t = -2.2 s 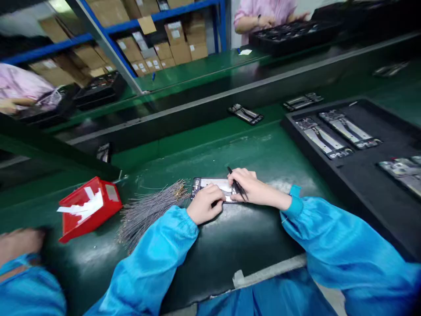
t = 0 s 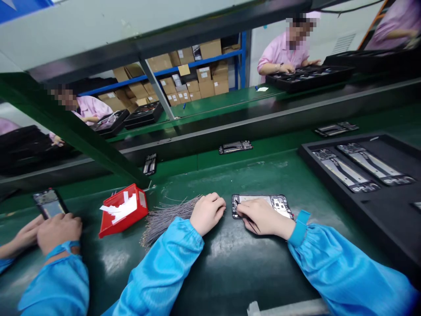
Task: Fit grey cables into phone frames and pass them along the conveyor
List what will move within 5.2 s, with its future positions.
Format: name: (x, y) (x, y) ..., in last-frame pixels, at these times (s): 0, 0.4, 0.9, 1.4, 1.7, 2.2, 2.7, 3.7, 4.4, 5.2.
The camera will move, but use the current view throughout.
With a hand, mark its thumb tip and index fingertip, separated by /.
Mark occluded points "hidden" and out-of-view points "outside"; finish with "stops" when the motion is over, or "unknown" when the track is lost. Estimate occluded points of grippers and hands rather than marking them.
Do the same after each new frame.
black tweezers: (245, 213) (247, 202) (247, 195) (247, 196) (247, 198) (246, 200) stops
left hand: (223, 207)/(224, 208) (227, 210)/(233, 207) (230, 209)/(233, 212) stops
right hand: (247, 218)/(241, 218) (241, 204)/(235, 204) (241, 199)/(236, 196) (239, 203)/(237, 200) (237, 205)/(236, 203) stops

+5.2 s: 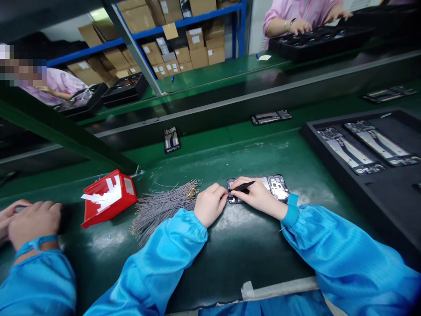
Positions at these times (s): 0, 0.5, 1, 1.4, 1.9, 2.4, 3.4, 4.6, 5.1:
black and silver phone frame: (258, 190) (258, 188) (258, 189) (240, 192) (238, 192) stops
black tweezers: (241, 187) (238, 193) (294, 168) (280, 185) (288, 192) (287, 193) (285, 198) (266, 189) (263, 186)
thin grey cable: hidden hidden (237, 204) (245, 220) (252, 204) (253, 205) (253, 205) (246, 205) (244, 205)
left hand: (226, 195)/(226, 197) (223, 196)/(225, 196) (233, 210)/(235, 211) (240, 215)/(239, 213) (245, 202)/(242, 205) (246, 204)/(243, 208) (249, 205)/(247, 206) (251, 210)/(260, 207) (241, 205)/(252, 204)
right hand: (232, 192)/(231, 191) (231, 195)/(230, 196) (283, 168)/(284, 174) (271, 185)/(272, 191) (274, 195)/(272, 197) (273, 198)/(272, 200) (273, 202)/(268, 203) (265, 200)/(256, 190) (264, 200)/(255, 187)

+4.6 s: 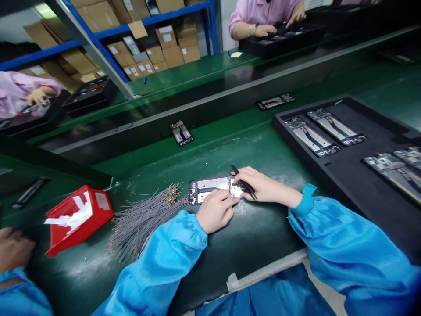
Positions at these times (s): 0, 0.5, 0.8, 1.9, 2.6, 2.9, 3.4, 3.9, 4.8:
black and silver phone frame: (216, 190) (216, 190) (216, 190) (214, 190) (214, 191) (214, 190) (214, 190) (214, 182) (192, 133)
black and silver phone frame: (182, 133) (182, 133) (182, 133) (182, 133) (182, 133) (182, 133) (182, 133) (182, 133) (205, 121)
black tweezers: (243, 182) (241, 179) (240, 178) (233, 177) (229, 181) (226, 180) (227, 179) (239, 173) hidden
left hand: (231, 205)/(240, 200) (221, 201)/(232, 199) (220, 202)/(232, 199) (218, 202)/(229, 201) (218, 196)/(223, 198) (217, 198)/(222, 199) (218, 203)/(223, 206) (215, 199)/(221, 198) (186, 197)/(187, 200)
right hand: (244, 192)/(235, 184) (244, 193)/(233, 182) (241, 193)/(233, 182) (234, 195)/(229, 181) (231, 194)/(227, 184) (232, 193)/(223, 185) (232, 193)/(224, 183) (240, 187)/(233, 176) (217, 132)/(221, 125)

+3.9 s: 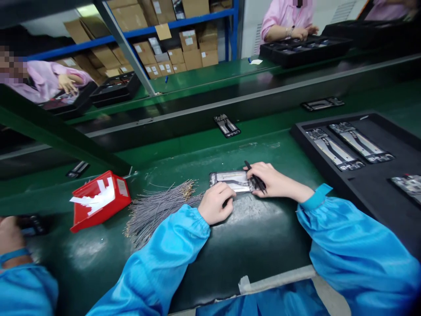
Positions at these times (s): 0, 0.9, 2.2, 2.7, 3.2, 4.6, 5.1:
black and silver phone frame: (234, 183) (241, 126) stops
black and silver phone frame: (226, 126) (231, 124) (259, 190) (256, 189) stops
black tweezers: (255, 177) hidden (237, 191) (241, 182) stops
left hand: (231, 200)/(236, 199) (201, 194)/(201, 197) (215, 196)/(221, 194) (222, 193)/(223, 194) stops
right hand: (255, 191)/(249, 180) (234, 135)/(238, 128) (235, 192)/(226, 189) (234, 187)/(232, 186) stops

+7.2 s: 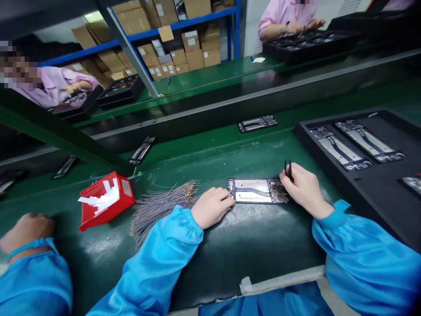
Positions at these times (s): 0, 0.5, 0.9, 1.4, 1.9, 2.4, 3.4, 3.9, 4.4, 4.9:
black and silver phone frame: (258, 190) (238, 192) stops
black tweezers: (288, 172) (288, 194) (288, 193) (287, 194) (286, 194) (284, 201) (267, 193) (267, 192) (263, 190) (263, 188)
thin grey cable: (236, 203) (246, 205) (248, 204) (249, 205) (249, 205) (249, 204) (244, 205) (243, 205) hidden hidden
left hand: (231, 205)/(231, 205) (238, 207)/(236, 209) (241, 205)/(239, 206) (242, 206)/(240, 207) (242, 205)/(240, 207) (241, 204)/(241, 205) (242, 211)/(257, 205) (243, 212)/(259, 207) (244, 212)/(260, 207) (239, 205)/(252, 204)
right hand: (281, 174)/(285, 180) (273, 195)/(271, 194) (275, 197)/(273, 198) (273, 198)/(272, 199) (273, 199)/(272, 200) (272, 203)/(269, 205) (265, 199)/(255, 191) stops

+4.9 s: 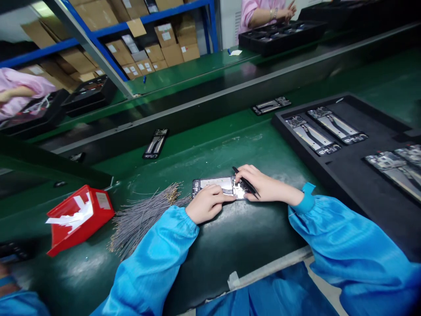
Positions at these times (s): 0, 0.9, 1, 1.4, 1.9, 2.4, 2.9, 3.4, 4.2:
black and silver phone frame: (218, 190) (218, 190) (218, 190) (218, 190) (218, 190) (217, 190) (218, 191) (218, 190) (244, 100)
black and silver phone frame: (155, 144) (155, 144) (155, 144) (155, 144) (155, 144) (155, 144) (155, 144) (155, 144) (186, 132)
black tweezers: (245, 182) (243, 184) (243, 184) (242, 182) (235, 181) (237, 183) (234, 185) (232, 187) (241, 153)
left hand: (223, 202)/(236, 199) (226, 200)/(236, 200) (226, 200)/(236, 201) (220, 199)/(231, 201) (221, 201)/(231, 204) (220, 198)/(227, 199) (219, 199)/(224, 202) (220, 194)/(224, 196) (195, 143)/(182, 141)
right hand: (248, 193)/(238, 184) (244, 195)/(235, 185) (244, 195)/(235, 185) (238, 196)/(235, 184) (238, 195)/(231, 183) (232, 197)/(231, 186) (236, 195)/(228, 186) (229, 205)/(225, 187) (239, 155)/(237, 152)

